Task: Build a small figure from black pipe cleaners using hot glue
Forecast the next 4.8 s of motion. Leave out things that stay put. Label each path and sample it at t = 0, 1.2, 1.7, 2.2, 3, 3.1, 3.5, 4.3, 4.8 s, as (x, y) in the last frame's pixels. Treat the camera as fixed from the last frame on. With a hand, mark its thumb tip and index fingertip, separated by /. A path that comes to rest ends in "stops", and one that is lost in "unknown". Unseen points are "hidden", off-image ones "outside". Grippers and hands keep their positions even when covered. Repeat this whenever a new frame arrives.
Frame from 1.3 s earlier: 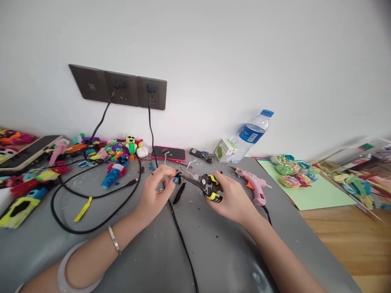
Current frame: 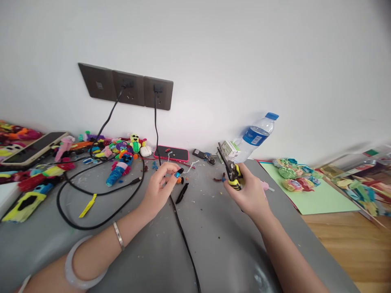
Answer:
black and yellow pliers: (232, 173) (210, 189) (210, 190) (213, 184) (208, 185) (208, 185) (208, 184) (210, 184) (217, 178)
left hand: (176, 173)/(178, 175) (179, 175)/(181, 177) (180, 175)/(181, 175) (177, 172)/(176, 175) (177, 180)/(175, 181) (177, 181)/(174, 183) (178, 181)/(172, 184) (178, 183)/(173, 186) (180, 182)/(175, 186)
right hand: (225, 182)/(231, 179) (211, 198)/(215, 194) (211, 198)/(217, 195) (209, 193)/(219, 191) (214, 193)/(216, 188) (215, 193)/(217, 188) (215, 192)/(217, 188) (220, 190)/(217, 187) (217, 187)/(222, 184)

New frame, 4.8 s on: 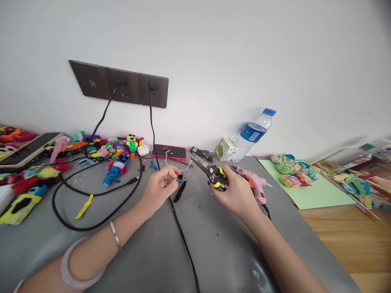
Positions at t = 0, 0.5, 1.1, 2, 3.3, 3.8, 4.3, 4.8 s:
black and yellow pliers: (216, 176) (214, 185) (214, 192) stops
small folded black pipe cleaner piece: (180, 177) (185, 177) (196, 195) (194, 193) (195, 193) (194, 194) (195, 194) (178, 171)
left hand: (178, 181)/(173, 185) (182, 179)/(182, 183) (190, 192)/(195, 197) (191, 193)/(192, 198) (188, 192)/(191, 197) (191, 194)/(193, 194) (189, 191)/(192, 195) (172, 170)/(176, 172)
right hand: (215, 185)/(220, 182) (210, 189)/(219, 184) (199, 195)/(197, 195) (198, 193)/(198, 196) (199, 192)/(199, 194) (199, 191)/(199, 195) (196, 194)/(197, 198) (211, 183)/(205, 183)

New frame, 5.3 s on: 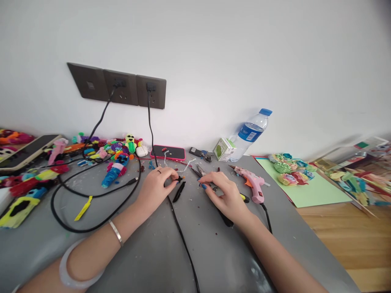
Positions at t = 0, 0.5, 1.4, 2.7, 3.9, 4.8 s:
black pipe cleaner strip: (180, 190) (181, 189) (186, 187) (193, 184) (197, 184) (191, 194)
black pipe cleaner strip: (178, 194) (179, 195) (185, 197) (187, 193) (187, 193) hidden
left hand: (172, 180)/(177, 180) (178, 186)/(176, 189) (177, 184)/(181, 187) (178, 184)/(181, 186) (175, 185)/(179, 188) (185, 194)/(190, 187)
right hand: (207, 184)/(201, 185) (207, 183)/(200, 183) (197, 199)/(189, 192) (207, 183)/(202, 180) (201, 186)/(202, 184) (198, 192)/(197, 195)

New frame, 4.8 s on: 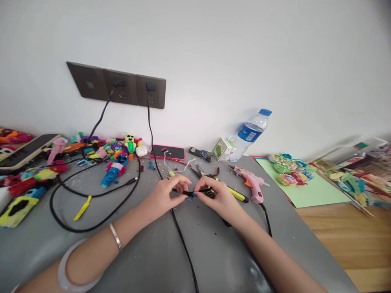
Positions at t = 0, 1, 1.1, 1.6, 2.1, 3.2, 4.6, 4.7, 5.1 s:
black pipe cleaner strip: (190, 194) (190, 196) (191, 196) (192, 197) (193, 197) (194, 198) (194, 190) (196, 186) (191, 187)
left hand: (184, 194)/(190, 186) (188, 197)/(189, 188) (188, 197)/(188, 187) (191, 199)/(188, 187) (192, 199)/(188, 190) (192, 197)/(190, 200) (186, 191)/(188, 188) (183, 188)/(185, 186) (189, 189)/(188, 191)

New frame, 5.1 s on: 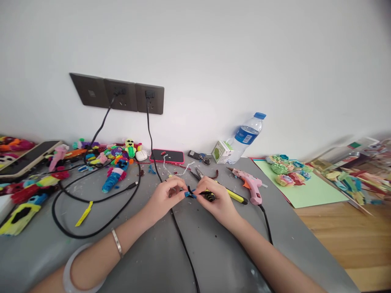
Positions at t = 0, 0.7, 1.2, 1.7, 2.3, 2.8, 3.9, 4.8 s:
black pipe cleaner strip: (191, 190) (178, 169) (176, 169) (171, 164) (166, 165) (167, 166) (164, 166) (164, 167)
left hand: (188, 192)/(188, 194) (174, 172)/(174, 173) (179, 177)/(177, 185) (168, 171)/(166, 168) (164, 168)/(163, 168) (162, 169)/(164, 171) (163, 163)/(163, 169) (163, 163)/(162, 170)
right hand: (195, 191)/(196, 197) (176, 170)/(179, 169) (175, 171)/(176, 170) (171, 162)/(174, 166) (169, 162)/(171, 166) (169, 163)/(172, 166) (167, 169)/(170, 169) (166, 170)/(170, 173)

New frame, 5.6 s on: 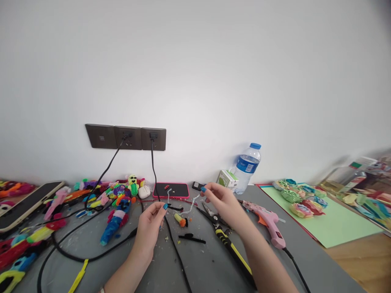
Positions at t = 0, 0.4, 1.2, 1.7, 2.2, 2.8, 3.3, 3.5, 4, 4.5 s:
pink hot glue gun: (268, 217) (265, 215) (233, 190) (213, 211) (209, 215) stops
left hand: (170, 202)/(166, 212) (171, 204)/(166, 211) (168, 203)/(163, 215) (171, 203)/(165, 218) stops
right hand: (202, 189)/(205, 198) (262, 214)/(274, 226) (226, 205)/(221, 206) (211, 224)/(201, 230) (209, 231)/(201, 238) (209, 230)/(204, 240) (208, 232)/(206, 245) stops

